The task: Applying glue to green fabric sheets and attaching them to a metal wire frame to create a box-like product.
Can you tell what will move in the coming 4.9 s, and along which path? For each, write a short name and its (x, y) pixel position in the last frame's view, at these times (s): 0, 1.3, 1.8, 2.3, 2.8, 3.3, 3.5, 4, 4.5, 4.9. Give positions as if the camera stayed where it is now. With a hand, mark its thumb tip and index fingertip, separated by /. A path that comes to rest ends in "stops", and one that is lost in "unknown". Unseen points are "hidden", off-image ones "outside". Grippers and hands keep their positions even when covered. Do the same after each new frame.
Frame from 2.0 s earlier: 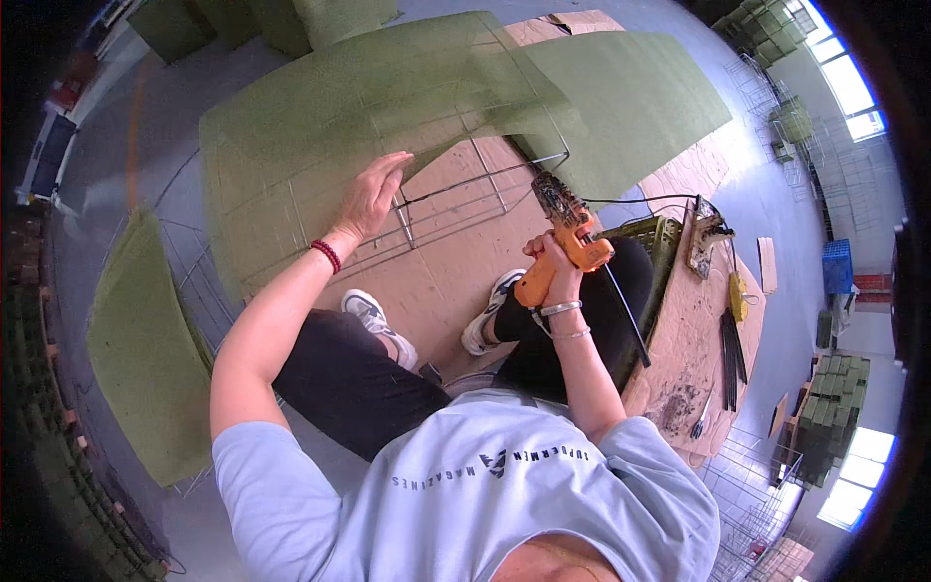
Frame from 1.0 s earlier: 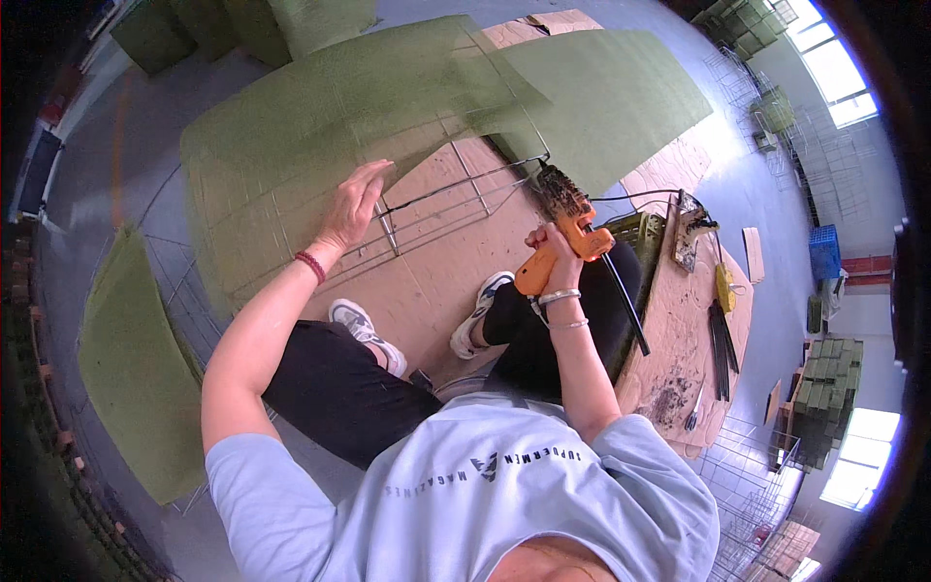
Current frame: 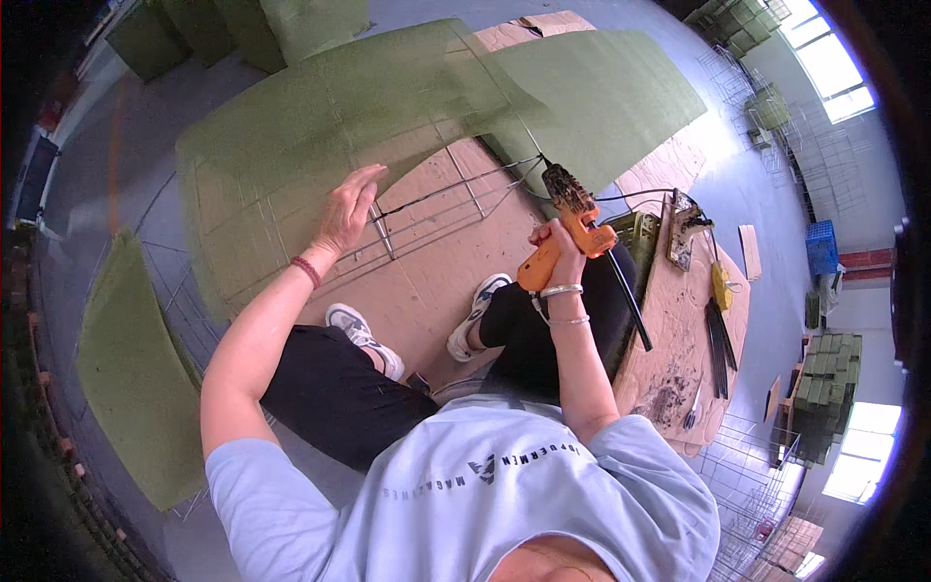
orange hot glue gun: (576, 223) (565, 228) (565, 228) (561, 230) (559, 232) (558, 233) (550, 237) (544, 240) (545, 237) (538, 242)
right hand: (553, 222)/(548, 227) (543, 227)/(540, 232) (541, 229)/(539, 230) (536, 234)/(535, 234) (534, 236)/(531, 240) (535, 237)/(533, 235) (525, 242)/(525, 247) (519, 248)/(519, 253) (521, 245)/(519, 250) (513, 250)/(514, 249)

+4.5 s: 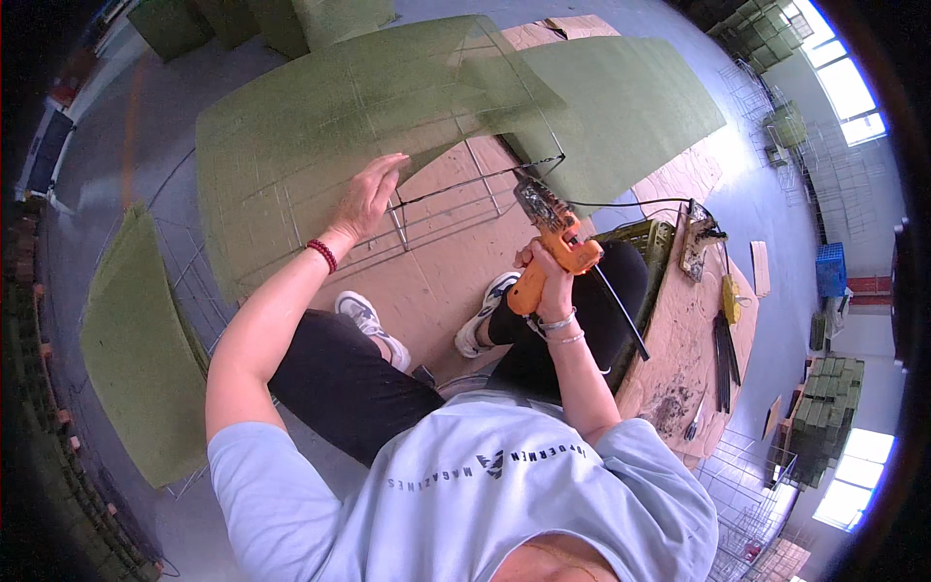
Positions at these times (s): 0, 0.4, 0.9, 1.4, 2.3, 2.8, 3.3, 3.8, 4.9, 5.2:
orange hot glue gun: (559, 239) (551, 242) (519, 251) (501, 258) (506, 256) (472, 263) (468, 264) (473, 257) (728, 306) (702, 286)
green mesh fabric sheet: (372, 119) (372, 120) (370, 123) (370, 124) (370, 125) (364, 128) (364, 128) (364, 128) (407, 119) (404, 118)
right hand: (534, 245)/(531, 250) (526, 249)/(527, 248) (495, 265)/(497, 261) (480, 273)/(484, 264) (482, 269)/(484, 265) (453, 280)/(456, 274) (448, 282)/(451, 273) (450, 277)/(453, 271) (724, 294)/(720, 293) (705, 277)/(696, 277)

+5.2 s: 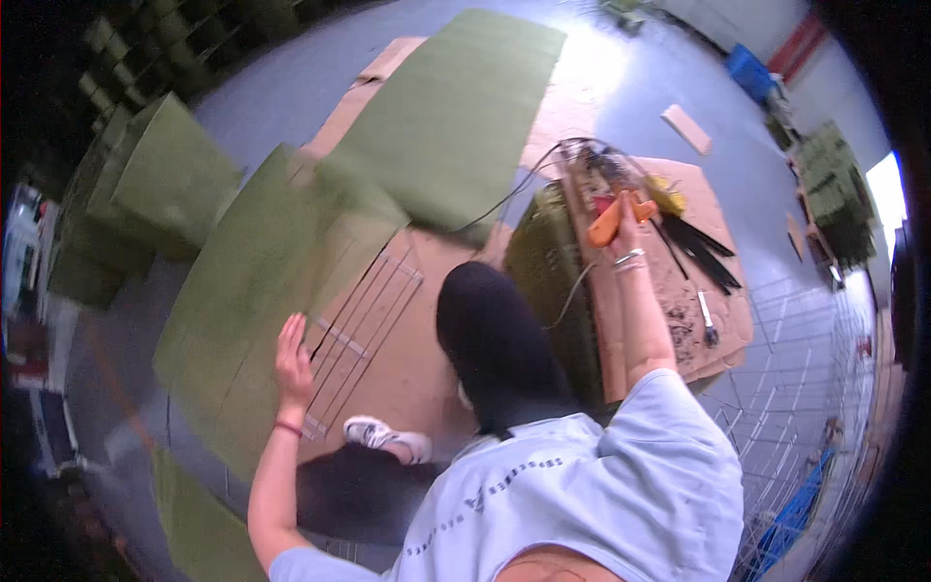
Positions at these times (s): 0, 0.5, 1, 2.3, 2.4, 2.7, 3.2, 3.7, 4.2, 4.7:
left hand: (301, 348)/(301, 319) (306, 348)/(304, 317) (308, 350)/(305, 318) (333, 354)/(309, 318) (333, 353)/(309, 318) (332, 353)/(309, 317) (334, 350)/(309, 315) stops
right hand: (625, 195)/(618, 199) (469, 206)/(471, 216) (390, 192)/(399, 189) (403, 197)/(414, 196) (403, 196)/(415, 196) (398, 194)/(400, 177) (389, 267)/(378, 205) (364, 284)/(333, 240) (332, 347)/(296, 301) (323, 327)/(295, 270)

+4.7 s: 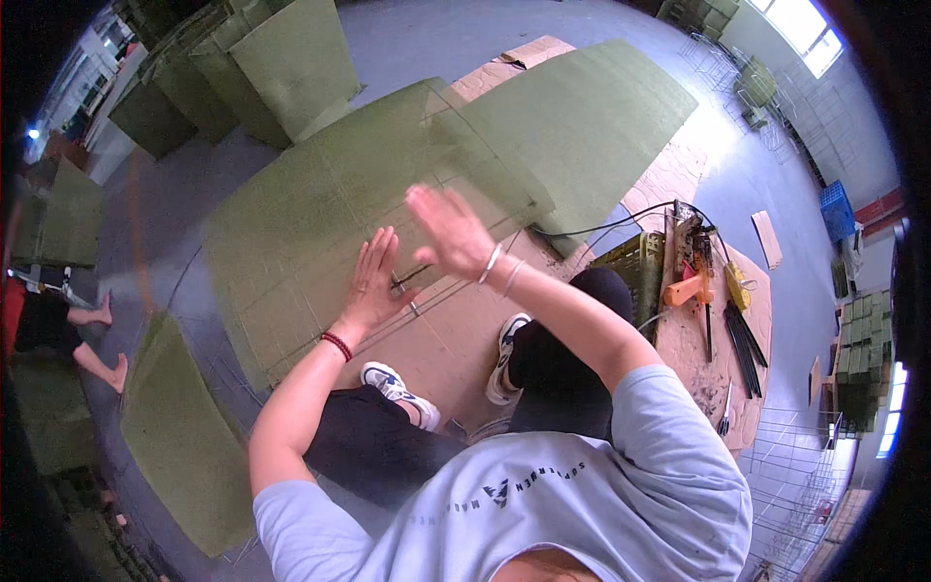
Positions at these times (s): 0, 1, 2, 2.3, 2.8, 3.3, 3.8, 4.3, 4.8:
orange hot glue gun: (695, 281) (695, 281) (695, 281) (695, 281) (695, 281) (695, 281) (695, 281) (686, 271) (719, 280)
green mesh fabric sheet: (367, 207) (360, 217) (364, 213) (361, 212) (347, 201) (348, 200) (345, 194) (354, 195) (344, 203)
metal wire box frame: (387, 244) (387, 244) (387, 244) (380, 254) (371, 233) (367, 237) (376, 239) (381, 229) (371, 233)
left hand: (413, 289)/(394, 234) (414, 302)/(395, 244) (240, 317)/(201, 315) (245, 338)/(258, 336) (298, 331)/(302, 335) (316, 336)/(301, 351) (289, 339)/(294, 343) (307, 345)/(311, 342) (318, 339)/(320, 338)
right hand: (416, 265)/(414, 199) (415, 283)/(406, 229) (560, 179)/(567, 192) (544, 190)/(528, 207) (518, 131)/(531, 136) (394, 234)/(402, 189) (688, 234)/(700, 228) (686, 279)/(685, 292) (714, 274)/(708, 283)

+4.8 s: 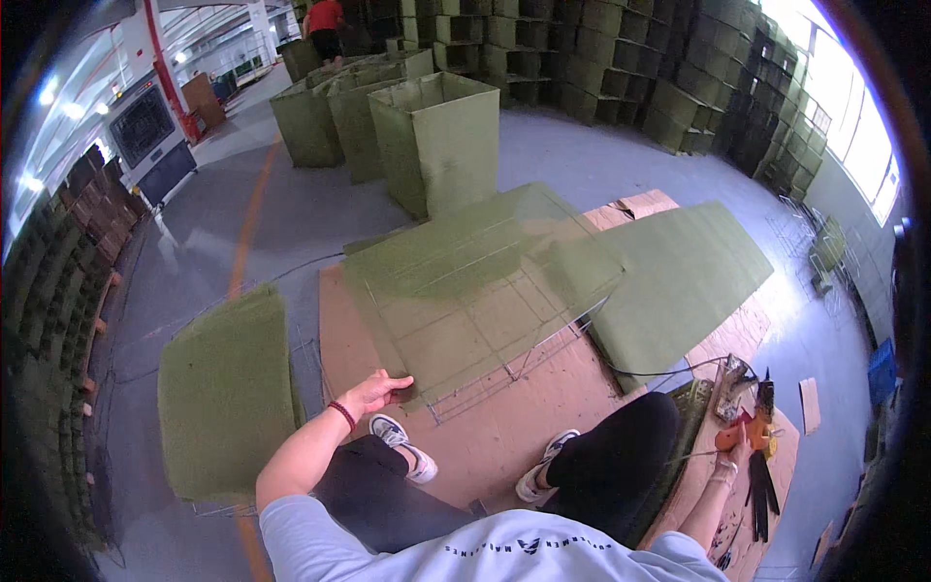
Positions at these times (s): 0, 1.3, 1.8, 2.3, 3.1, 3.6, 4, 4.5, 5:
orange hot glue gun: (752, 428) (542, 439) (525, 436) (518, 436) (518, 435) (523, 431) (517, 434) (534, 425) (526, 430)
green mesh fabric sheet: (473, 284) (482, 304) (479, 299) stops
metal wire box frame: (483, 317) (491, 337) (478, 335) stops
left hand: (409, 380)/(410, 380) (422, 396)/(441, 377) (446, 384)/(449, 377) (445, 385)/(447, 378) (444, 374)/(430, 377) (442, 373)/(421, 378) (443, 372)/(421, 379) (436, 366)/(435, 373) (436, 364)/(436, 371)
right hand: (749, 423)/(742, 430) (533, 460)/(526, 452) (514, 454)/(511, 451) (506, 455)/(502, 446) (504, 453)/(501, 445) (511, 444)/(509, 444) (506, 451)/(502, 446) (522, 436)/(518, 431) (514, 445)/(512, 442)

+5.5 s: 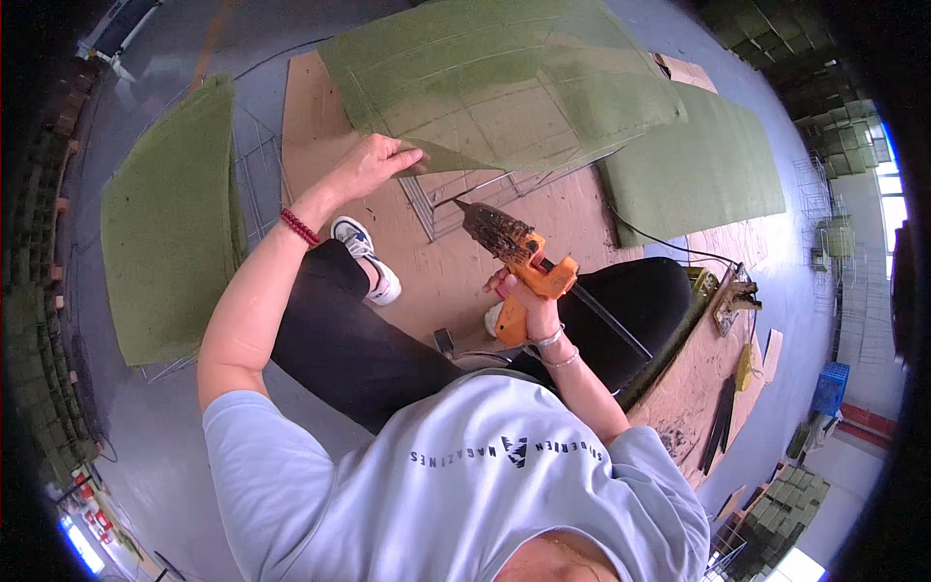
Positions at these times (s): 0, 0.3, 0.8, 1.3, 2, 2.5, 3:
orange hot glue gun: (527, 263) (550, 253) (560, 252) (556, 252) (550, 253) (563, 250) (579, 244)
left hand: (419, 156)/(420, 163) (419, 152)/(424, 160) (419, 148)/(423, 157) (417, 148)/(423, 156) (412, 141)/(419, 153) stops
right hand: (507, 279)/(503, 273) (531, 263)/(526, 253) (539, 259)/(535, 253) (535, 260)/(532, 253) (530, 263)/(527, 259) (541, 257)/(538, 247) (555, 247)/(555, 236)

